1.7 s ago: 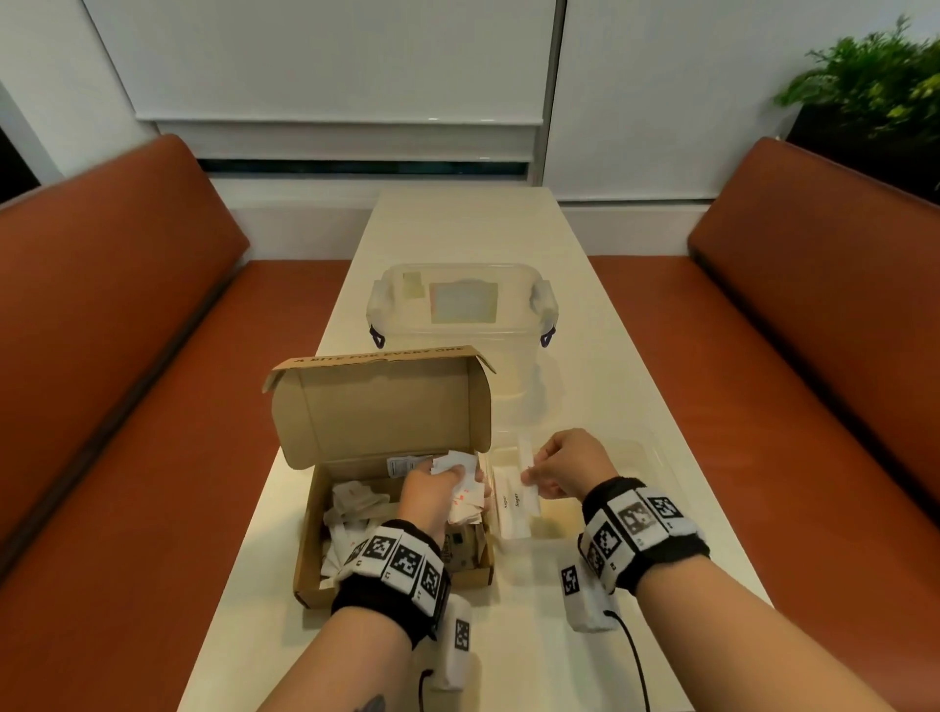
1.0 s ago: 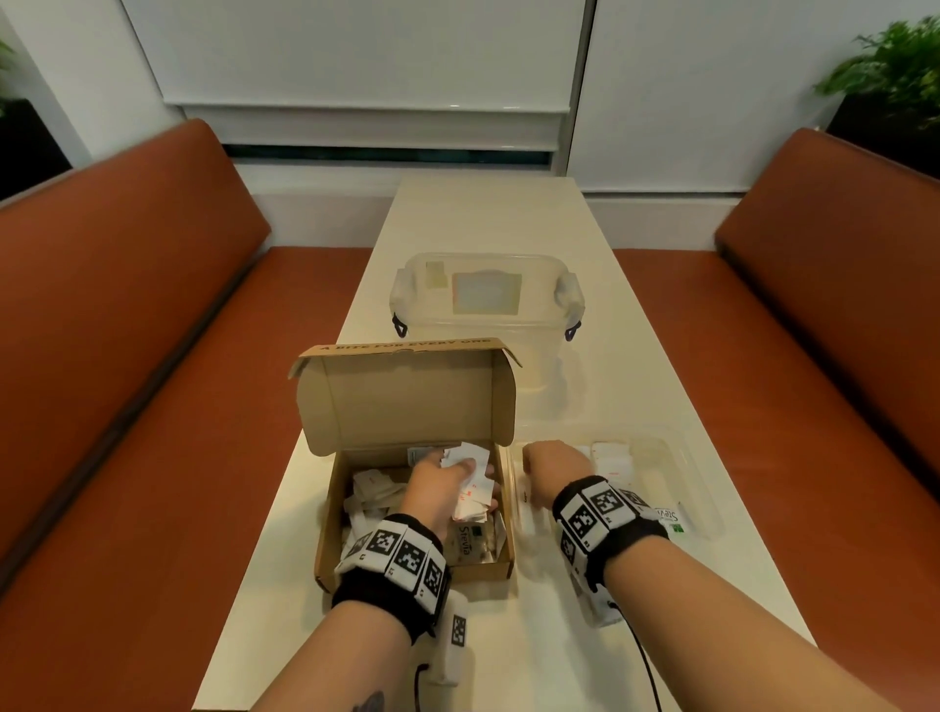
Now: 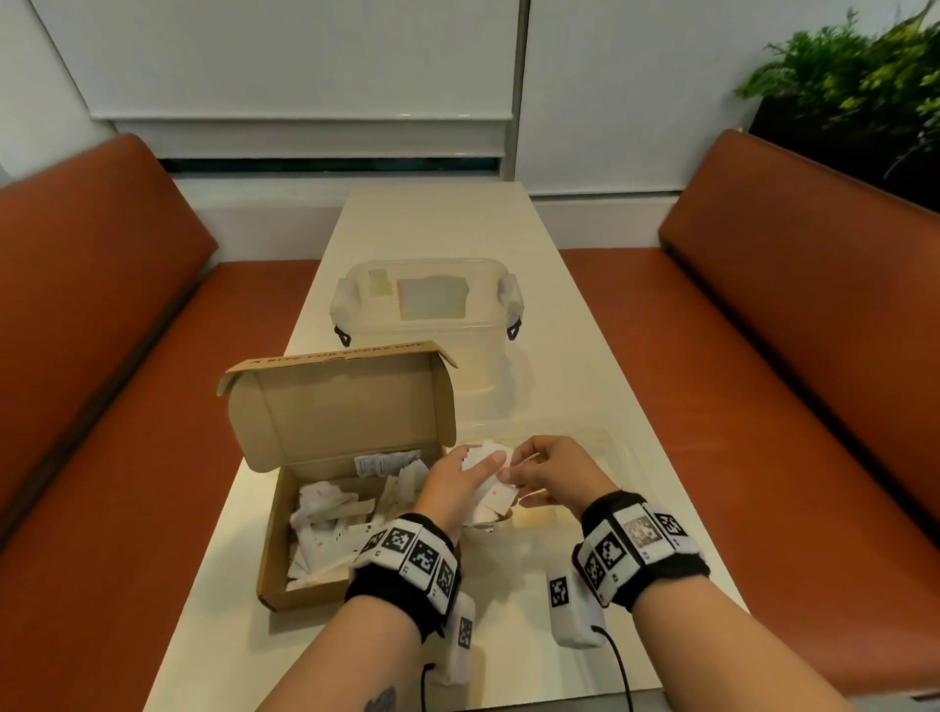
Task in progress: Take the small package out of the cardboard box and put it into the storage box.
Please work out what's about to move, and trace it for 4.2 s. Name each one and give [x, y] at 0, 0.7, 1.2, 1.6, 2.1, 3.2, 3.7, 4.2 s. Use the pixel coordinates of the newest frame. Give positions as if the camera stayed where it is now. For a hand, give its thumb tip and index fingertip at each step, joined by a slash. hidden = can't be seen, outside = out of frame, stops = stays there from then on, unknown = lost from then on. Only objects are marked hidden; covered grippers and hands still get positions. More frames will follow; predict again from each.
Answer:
small white packet: hidden hidden hidden hidden hidden [540, 457] [560, 459] [552, 455]
left hand: [503, 453]/[499, 451] [528, 473]/[516, 452] [502, 474]/[493, 458] [503, 473]/[493, 459] [506, 478]/[494, 459] [525, 473]/[512, 455] [516, 478]/[489, 457] [512, 480]/[488, 460]
right hand: [497, 477]/[509, 466] [533, 454]/[538, 440] [581, 441]/[570, 431] [575, 452]/[561, 450] [570, 450]/[563, 449] [537, 457]/[538, 446] [574, 445]/[564, 442] [570, 461]/[553, 443]

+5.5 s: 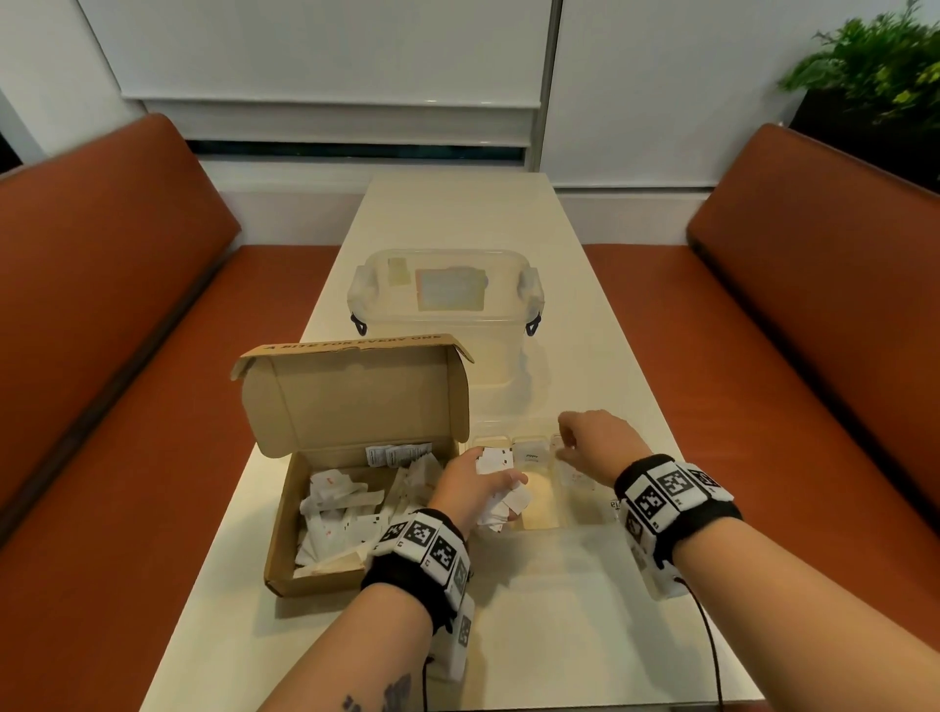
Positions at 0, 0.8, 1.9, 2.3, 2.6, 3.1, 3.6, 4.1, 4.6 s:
small white packet: [562, 458] [574, 465] [573, 477] hidden hidden hidden hidden hidden hidden
small white packet: hidden hidden hidden hidden hidden [528, 471] [534, 471] [531, 465] [575, 476]
left hand: [527, 478]/[507, 462] [504, 483]/[510, 470] [513, 481]/[506, 463] [510, 454]/[507, 452] [517, 487]/[517, 457] [523, 486]/[513, 457] [525, 494]/[516, 463] [525, 495]/[517, 464] [516, 488]/[510, 463]
right hand: [557, 445]/[566, 445] [573, 449]/[577, 446] [558, 444]/[568, 445] [505, 492]/[514, 457] [527, 483]/[532, 462] [529, 470]/[538, 459] [540, 464]/[545, 459] [533, 474]/[539, 452] [580, 464]/[578, 462]

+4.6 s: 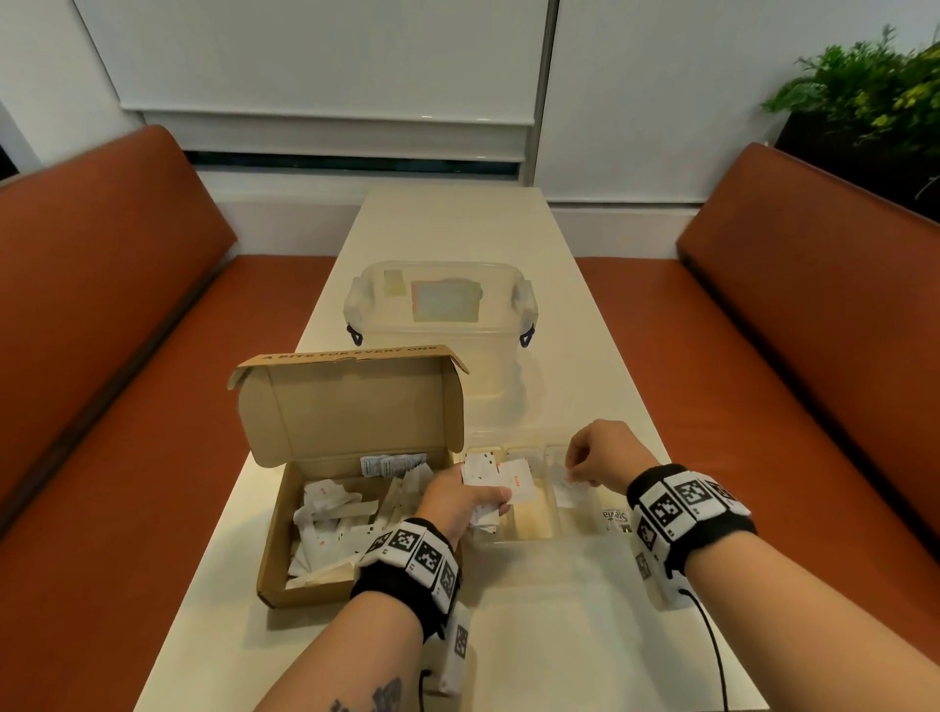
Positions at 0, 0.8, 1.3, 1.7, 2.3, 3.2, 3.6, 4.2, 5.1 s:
small white packet: hidden hidden hidden hidden [522, 467] [560, 491] [569, 500] hidden hidden
small white packet: hidden hidden hidden hidden hidden hidden hidden [504, 470] [572, 485]
left hand: [510, 498]/[504, 474] [510, 499]/[501, 475] [510, 500]/[503, 476] [510, 503]/[502, 480] [510, 489]/[506, 468] [503, 496]/[499, 473] [518, 493]/[513, 476] [491, 460]/[504, 460] [491, 480]/[492, 461]
right hand: [573, 474]/[571, 472] [580, 471]/[570, 479] [582, 472]/[570, 479] [576, 475]/[557, 470] [521, 473]/[531, 462] [580, 474]/[569, 478] [508, 456]/[528, 476] [505, 486]/[519, 461] [582, 465]/[575, 466]

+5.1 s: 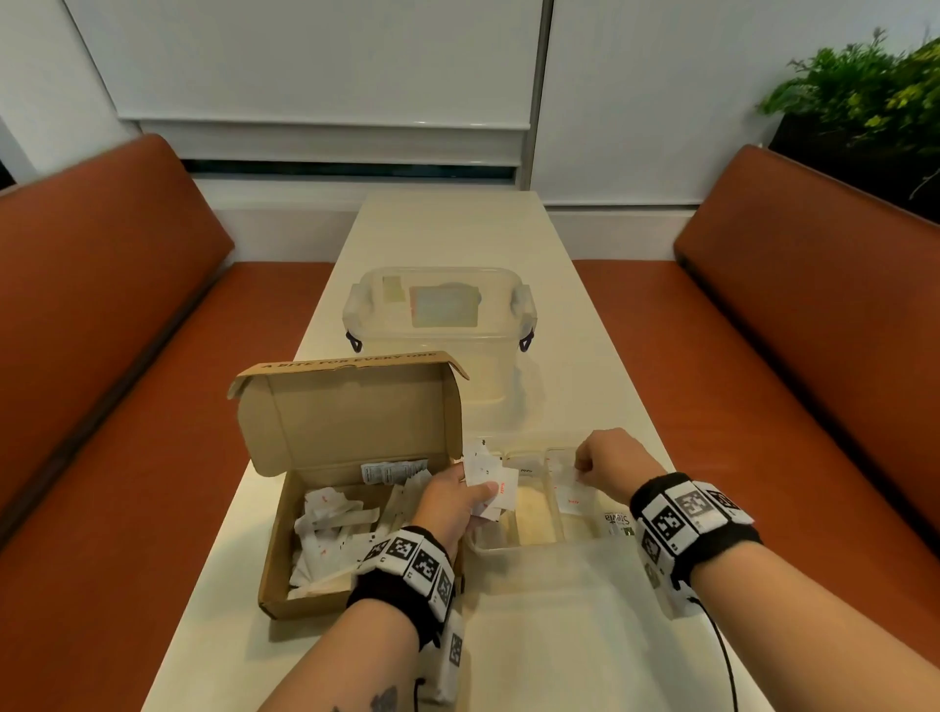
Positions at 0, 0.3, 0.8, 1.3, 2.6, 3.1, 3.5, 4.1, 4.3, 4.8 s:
small white packet: [574, 490] [567, 496] [565, 496] [573, 510] hidden hidden hidden hidden hidden hidden
left hand: [493, 486]/[494, 467] [492, 485]/[492, 468] [496, 488]/[498, 470] [518, 477]/[515, 460] [480, 499]/[477, 487] stops
right hand: [583, 469]/[577, 470] [583, 483]/[573, 486] [581, 480]/[569, 482] [508, 465]/[523, 467] [523, 445]/[504, 430] [532, 447]/[518, 452] [533, 444]/[520, 447] [540, 444]/[529, 450] [542, 444]/[532, 452] [539, 453]/[533, 465]

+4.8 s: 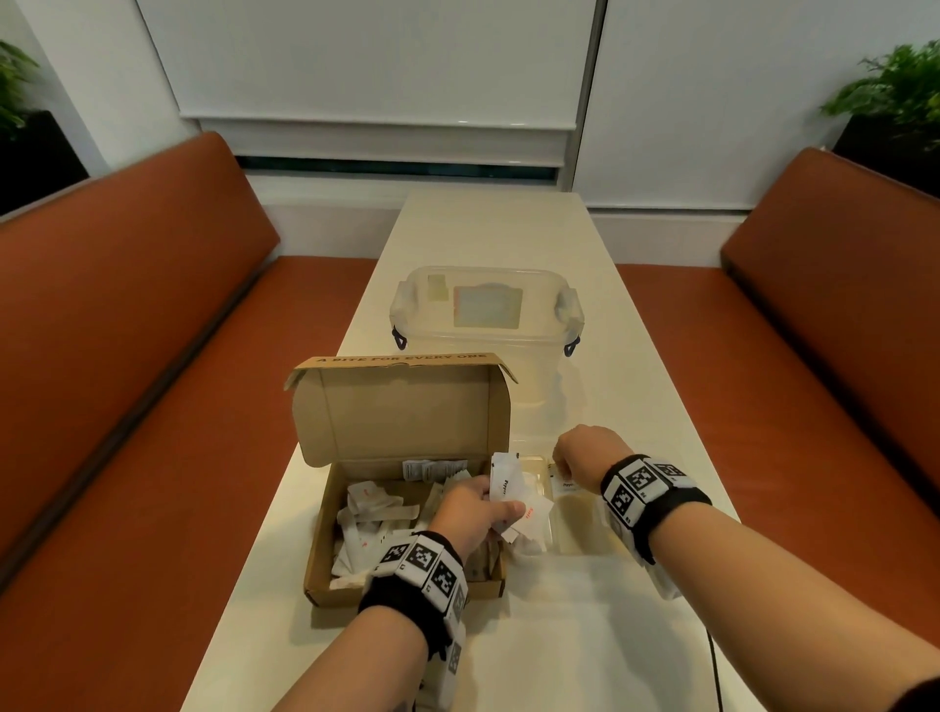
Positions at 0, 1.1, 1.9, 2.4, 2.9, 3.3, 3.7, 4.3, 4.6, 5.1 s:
bunch of small white packets: [519, 496] [542, 487] [537, 492] [537, 492] [538, 492] [541, 492] [534, 488] [526, 477] stops
small white packet: hidden [589, 477] [616, 505] [613, 510] stops
small white packet: hidden hidden hidden hidden hidden hidden [548, 506] [565, 493] [573, 470] [562, 475]
left hand: [521, 506]/[516, 492] [555, 497]/[554, 482] [548, 500]/[544, 484] [547, 500]/[546, 487] [549, 503]/[549, 490] [560, 509]/[552, 493] [540, 476]/[547, 489] [532, 477]/[541, 475] [529, 482]/[539, 482] [534, 488]/[545, 481]
right hand: [583, 461]/[575, 473] [591, 473]/[583, 468] [627, 503]/[612, 495] [636, 503]/[618, 508] [635, 493]/[626, 511] [587, 482]/[590, 477] [558, 517]/[564, 493] [586, 497]/[582, 485] [595, 457]/[589, 459] [574, 456]/[565, 462]

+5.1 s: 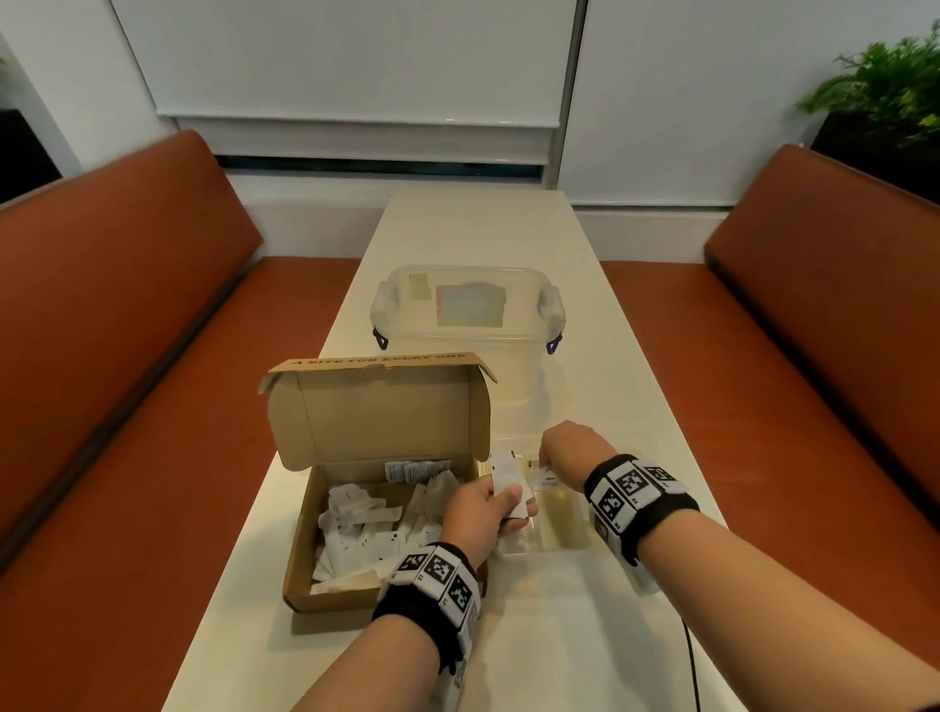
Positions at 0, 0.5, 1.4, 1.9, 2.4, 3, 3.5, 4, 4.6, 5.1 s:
small white packet: hidden hidden hidden [537, 502] [547, 465] [545, 477] [545, 481] [550, 484] [550, 484] hidden
small white packet: hidden hidden hidden hidden hidden hidden hidden hidden [539, 456] [545, 477]
left hand: [516, 487]/[526, 479] [515, 489]/[524, 480] [532, 496]/[530, 481] [521, 491]/[528, 489] [506, 481]/[510, 477] [506, 482]/[510, 477] [507, 486]/[511, 479] [509, 486]/[511, 482] [508, 476]/[518, 482] [507, 477]/[515, 487]
right hand: [557, 454]/[548, 459] [559, 451]/[551, 459] [539, 473]/[532, 479] [544, 483]/[545, 480] [563, 462]/[565, 471] [559, 456]/[559, 472] [551, 464]/[548, 469] [542, 449]/[536, 456] [564, 452]/[555, 456] [570, 460]/[563, 465]

